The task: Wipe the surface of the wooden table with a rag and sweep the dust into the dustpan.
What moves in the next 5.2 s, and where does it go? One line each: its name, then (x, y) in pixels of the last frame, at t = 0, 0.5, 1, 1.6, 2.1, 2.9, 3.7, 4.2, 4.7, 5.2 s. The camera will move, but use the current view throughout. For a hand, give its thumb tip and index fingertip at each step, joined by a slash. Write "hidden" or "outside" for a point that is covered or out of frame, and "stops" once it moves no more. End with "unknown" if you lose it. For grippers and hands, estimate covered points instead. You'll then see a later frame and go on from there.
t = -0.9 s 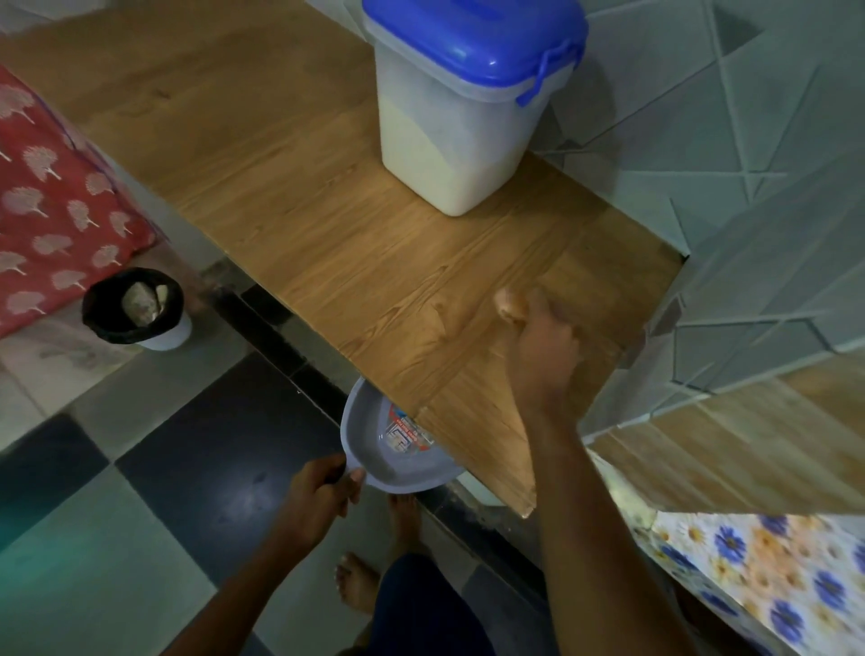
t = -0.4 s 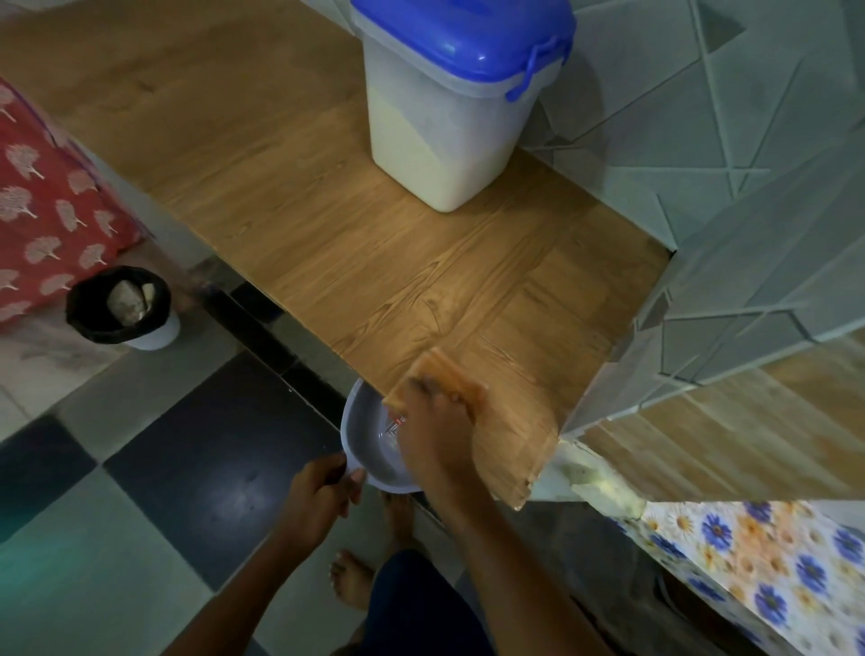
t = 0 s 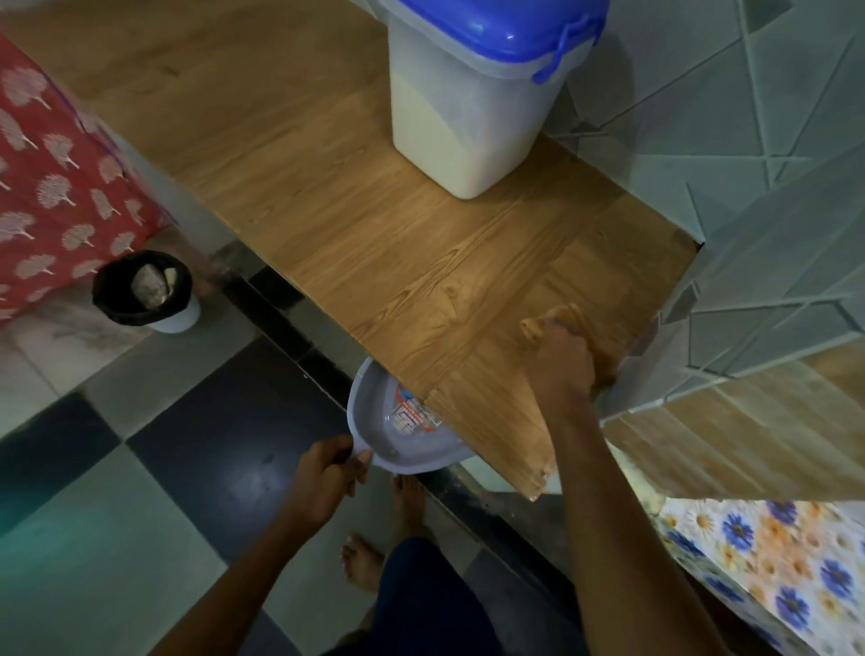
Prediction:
orange rag: (554, 325) (428, 369) (394, 356) (397, 355) (265, 348) (45, 192) (103, 207) (122, 222) (129, 224) (124, 219)
lavender plastic dustpan: (401, 422) (395, 419) (377, 415) (354, 403) (270, 387) (17, 247) (63, 238) (87, 256) (84, 248) (97, 257)
left hand: (367, 449)/(366, 473) (357, 454)/(361, 472) (352, 449)/(355, 467) (332, 440)/(336, 456) (239, 438)/(239, 456) outside/(3, 317) (61, 257)/(67, 266) (87, 277)/(91, 280) (84, 279)/(79, 274) (88, 292)/(91, 285)
right hand: (547, 345)/(543, 327) (435, 373)/(425, 346) (392, 375)/(383, 361) (387, 385)/(381, 358) (287, 358)/(275, 333) (71, 199)/(44, 175) (111, 212)/(107, 208) (130, 226)/(123, 221) (132, 225)/(132, 217) (129, 220)/(126, 214)

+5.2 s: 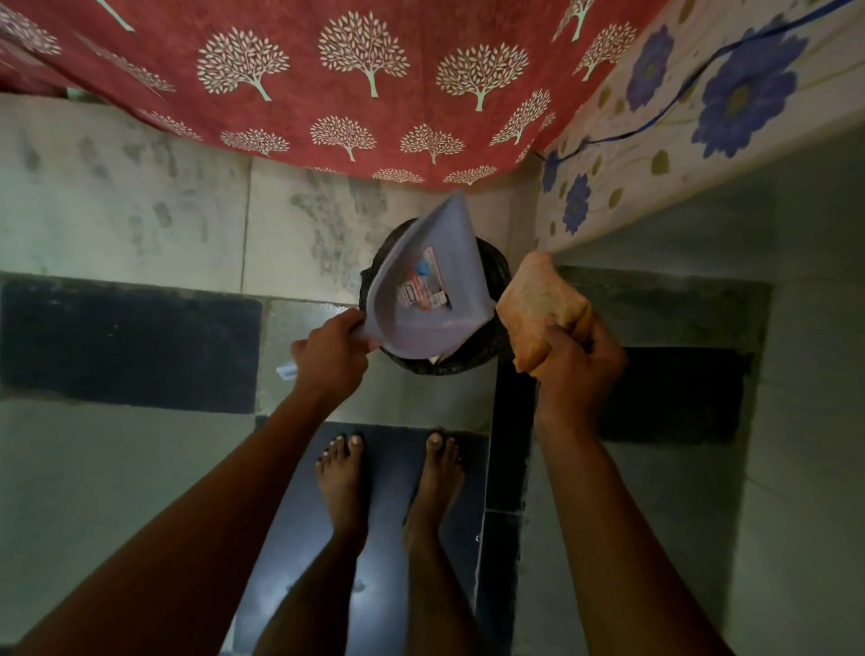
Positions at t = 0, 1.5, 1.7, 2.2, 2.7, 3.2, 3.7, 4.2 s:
orange rag: (541, 308) (517, 336) (705, 396) hidden hidden hidden hidden hidden
lavender plastic dustpan: (426, 285) (446, 337) stops
left hand: (361, 345)/(374, 330) (449, 293)/(462, 314) (581, 306)/(622, 382) unknown
right hand: (546, 323)/(554, 308) (515, 366)/(528, 343) (729, 523)/(769, 355) unknown

